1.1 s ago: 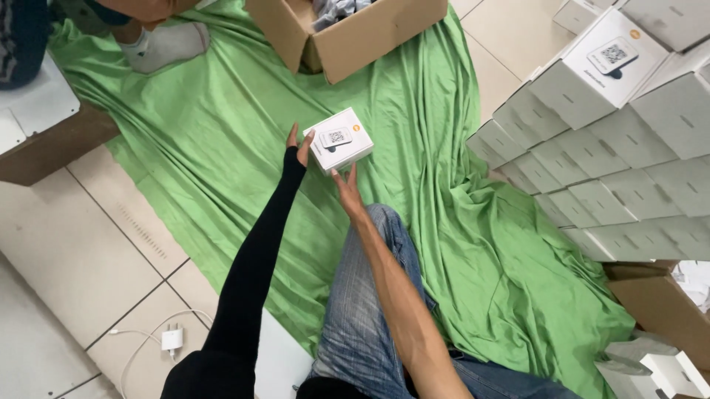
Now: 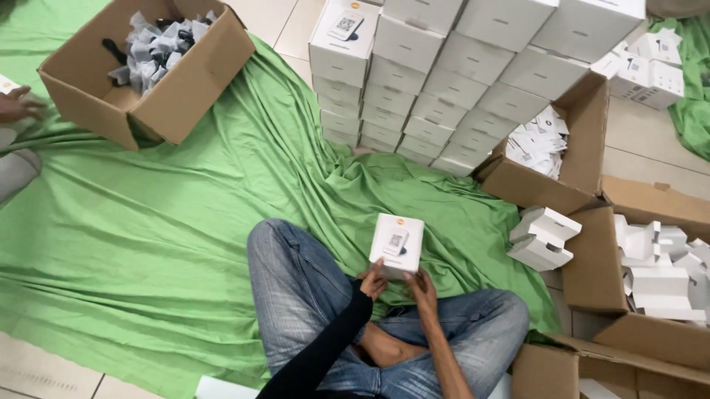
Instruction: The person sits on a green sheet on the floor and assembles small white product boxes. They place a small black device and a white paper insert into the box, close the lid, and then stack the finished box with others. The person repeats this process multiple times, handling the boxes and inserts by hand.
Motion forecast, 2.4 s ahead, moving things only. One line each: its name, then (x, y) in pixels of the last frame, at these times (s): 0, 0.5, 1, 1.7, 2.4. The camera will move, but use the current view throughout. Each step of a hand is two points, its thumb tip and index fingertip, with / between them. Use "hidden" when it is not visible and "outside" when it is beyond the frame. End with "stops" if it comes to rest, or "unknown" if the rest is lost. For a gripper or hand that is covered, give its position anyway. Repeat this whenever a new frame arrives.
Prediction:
left hand: (380, 263)/(376, 264) (376, 259)/(377, 264) (393, 272)/(397, 269) (407, 217)/(408, 198) (388, 270)/(396, 233)
right hand: (409, 274)/(409, 268) (413, 278)/(417, 268) (404, 307)/(407, 291) (392, 287)/(406, 251) (421, 267)/(427, 235)

